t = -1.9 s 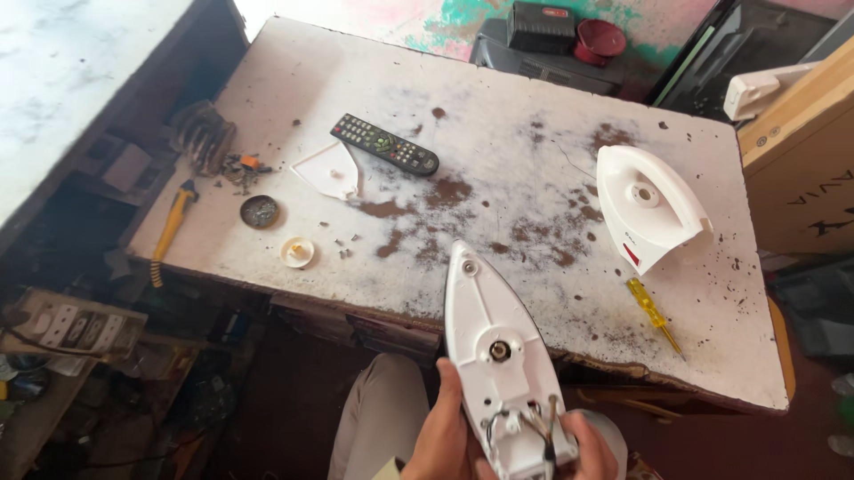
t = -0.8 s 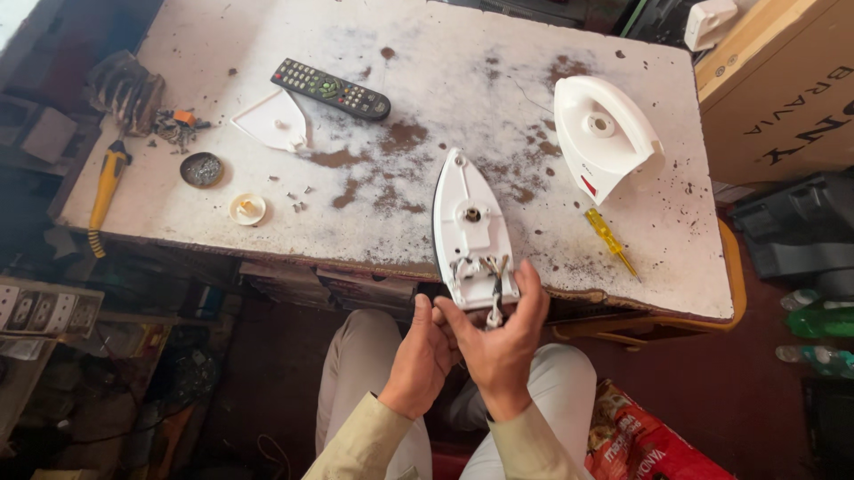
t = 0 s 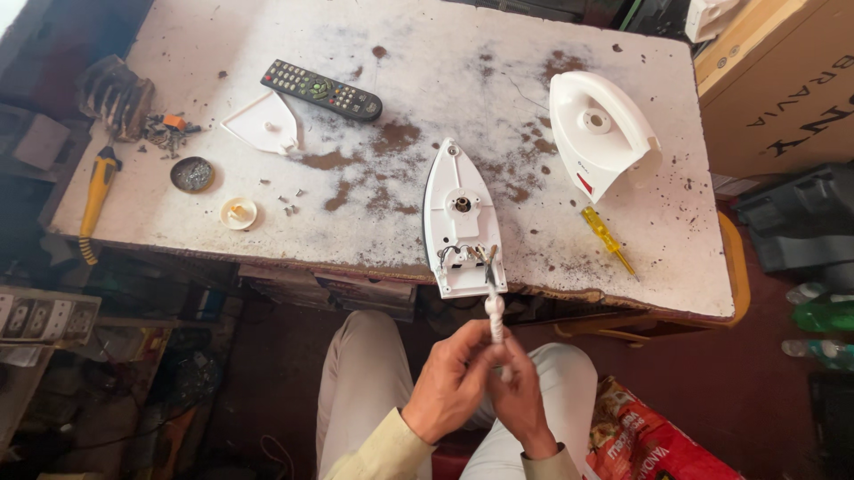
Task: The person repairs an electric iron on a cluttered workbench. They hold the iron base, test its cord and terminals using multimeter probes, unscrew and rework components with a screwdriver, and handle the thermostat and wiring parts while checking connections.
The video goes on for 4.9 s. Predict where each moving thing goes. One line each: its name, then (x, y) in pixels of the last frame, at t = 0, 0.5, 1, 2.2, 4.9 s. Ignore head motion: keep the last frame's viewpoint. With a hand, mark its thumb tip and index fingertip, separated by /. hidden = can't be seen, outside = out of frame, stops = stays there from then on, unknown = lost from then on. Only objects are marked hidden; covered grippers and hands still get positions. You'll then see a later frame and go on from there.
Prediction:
white power cord with plug: (498, 333) (490, 360) (380, 448) (342, 464) (351, 330)
left hand: (498, 347)/(503, 335) (478, 323)/(487, 312) (521, 437)/(537, 410) (411, 474)/(443, 437) (471, 405)/(463, 379)
right hand: (485, 363)/(482, 335) (504, 370)/(495, 364) (462, 472)/(446, 422) outside/(414, 460) outside

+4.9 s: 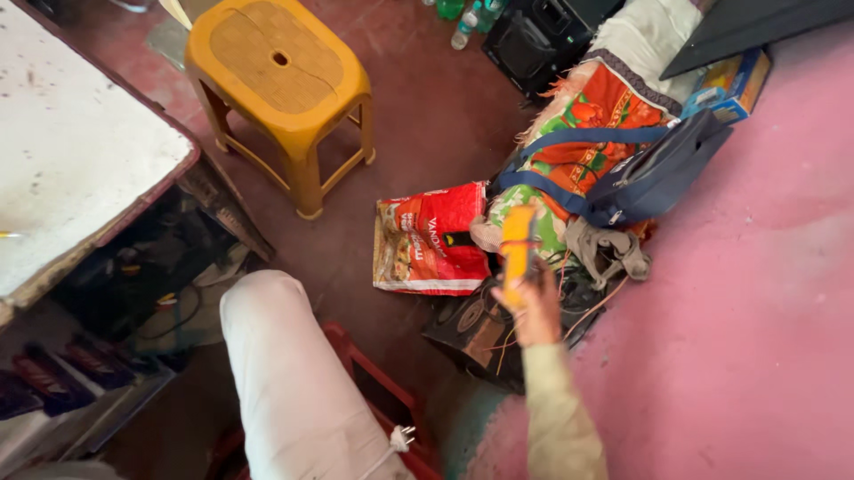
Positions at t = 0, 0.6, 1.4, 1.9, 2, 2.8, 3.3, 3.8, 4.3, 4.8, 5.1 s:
white power cord with plug: (399, 439) (399, 439) (399, 439) (399, 439) (399, 439) (399, 439) (399, 439) (399, 439) (399, 439) (399, 439) (300, 452)
yellow analog multimeter: (518, 253) (222, 420) outside outside outside outside outside stops
red test probe: hidden hidden (417, 273) (332, 271) (253, 267) outside (174, 307) (155, 437) outside (164, 389) (200, 381)
black test probe: hidden hidden hidden (350, 274) (267, 262) outside (180, 296) (142, 443) outside (171, 381) (207, 372)
left hand: (181, 452)/(155, 439) (223, 466)/(164, 433) outside outside outside outside outside outside outside outside/(334, 465) outside
right hand: (516, 280)/(528, 253) (305, 394)/(303, 317) (432, 304)/(400, 288) (349, 297)/(323, 284) (252, 290)/(248, 285) outside (153, 328)/(153, 289) outside/(129, 443) outside (186, 405)/(173, 393) (204, 402)/(206, 406)

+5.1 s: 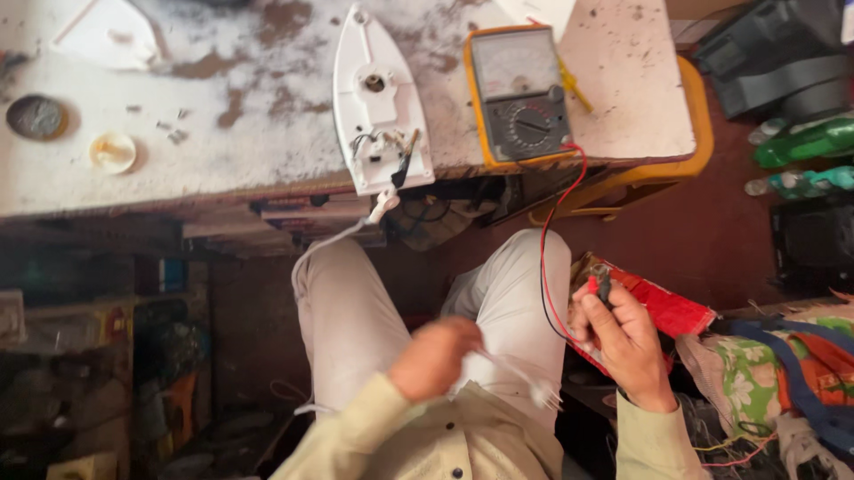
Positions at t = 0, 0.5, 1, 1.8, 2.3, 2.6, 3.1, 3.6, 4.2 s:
white power cord with plug: (520, 377) (412, 310) (382, 295) (363, 293) (385, 300) (390, 288) (399, 277) (403, 285) (399, 284)
red test probe: (592, 287) (474, 305) (443, 337) (430, 297) (427, 285) (434, 300) (429, 309) (445, 286) (436, 296)
black test probe: (604, 285) (465, 319) (430, 332) (437, 274) (435, 274) (459, 268) (451, 259) (446, 267) (443, 274)
left hand: (473, 359)/(484, 348) (390, 364)/(397, 356) (388, 306)/(388, 274) (391, 304)/(378, 282) (414, 283)/(416, 265) (416, 272)/(422, 264) (430, 257)/(438, 250) (435, 275)/(439, 258) (429, 268)/(433, 269)
right hand: (586, 300)/(573, 303) (457, 302)/(434, 313) (402, 343)/(401, 315) (430, 296)/(416, 276) (425, 291)/(419, 267) (450, 278)/(449, 247) (457, 271)/(453, 249) (457, 280)/(453, 256) (456, 286)/(452, 261)

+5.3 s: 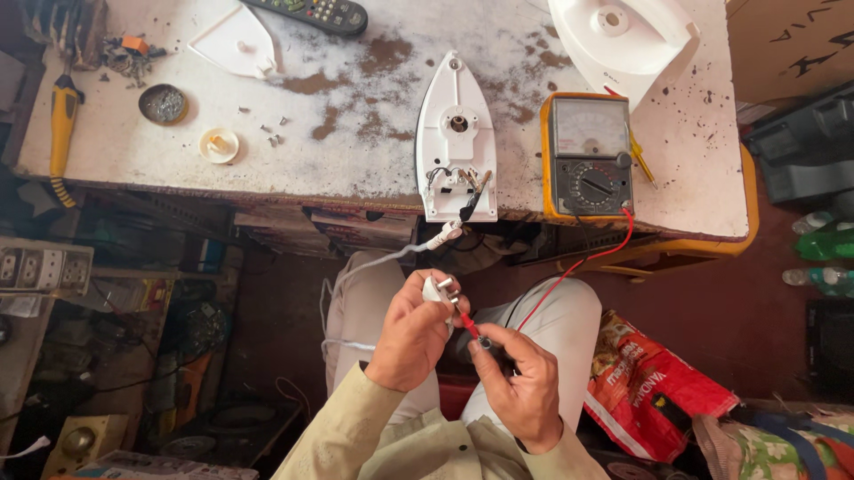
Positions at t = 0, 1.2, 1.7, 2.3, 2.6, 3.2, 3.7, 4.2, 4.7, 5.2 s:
white power cord with plug: (436, 292) (434, 291) (421, 276) (428, 269) stops
red test probe: (470, 325) (453, 329) (440, 325) (439, 317) (438, 319) stops
black test probe: (491, 349) (479, 345) (557, 290) (537, 190) (529, 174) (523, 164) (523, 173) (525, 171) (495, 166) (494, 168)
left hand: (445, 306)/(445, 281) (448, 307)/(439, 282) (433, 289)/(421, 242) (442, 284)/(434, 235) (442, 283)/(434, 234) (442, 286)/(435, 235) stops
right hand: (474, 345)/(480, 327) (457, 346)/(453, 332) (568, 306)/(559, 274) (519, 182)/(514, 176) (508, 165)/(512, 166) (498, 158)/(505, 162) (512, 161)/(497, 171) (497, 161)/(501, 165) (469, 165)/(476, 164) (470, 165)/(475, 166)

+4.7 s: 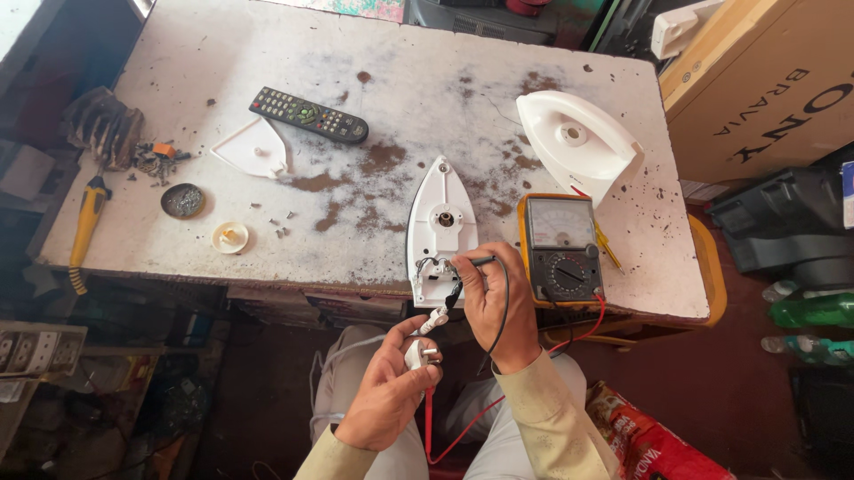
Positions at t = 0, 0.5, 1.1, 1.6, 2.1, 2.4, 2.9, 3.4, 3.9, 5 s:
red test probe: (428, 407) (431, 409) (431, 407) (438, 400) (446, 385) (442, 397) stops
black test probe: (479, 261) (479, 263) (490, 271) (464, 426) (476, 420) (513, 368) (496, 271) (474, 275) stops
left hand: (433, 372)/(427, 321) (436, 373)/(430, 320) (435, 372)/(426, 319) (426, 374)/(420, 329) (421, 371)/(424, 352) (421, 365)/(420, 345) stops
right hand: (457, 261)/(463, 259) (458, 261)/(462, 260) (471, 265)/(470, 262) (437, 421)/(439, 404) (453, 407)/(456, 391) (500, 358)/(497, 333) (474, 265)/(472, 261) (458, 271)/(463, 264) stops

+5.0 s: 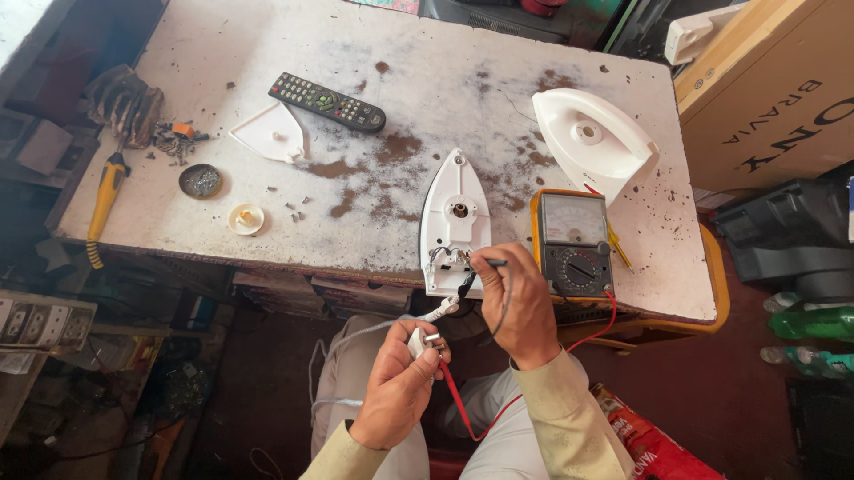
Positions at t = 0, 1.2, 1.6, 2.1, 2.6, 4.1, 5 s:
white power cord with plug: (423, 344) (438, 338) (442, 346) (441, 343) (440, 342) (431, 334) (429, 335)
red test probe: (451, 384) (466, 360) (467, 363) (466, 361) (475, 378) (466, 370) (464, 372)
black test probe: (492, 263) (495, 388) (498, 393) (496, 391) (522, 283) (497, 266) (494, 258)
left hand: (433, 353)/(433, 330) (448, 351)/(448, 322) (456, 361)/(453, 331) (446, 358)/(452, 331) (445, 355)/(453, 328) (436, 348)/(444, 321) (431, 349)/(441, 321)
right hand: (475, 258)/(480, 254) (467, 377)/(463, 368) (471, 380)/(465, 369) (474, 376)/(464, 359) (505, 277)/(504, 268) (481, 258)/(488, 256) (477, 251)/(480, 251)

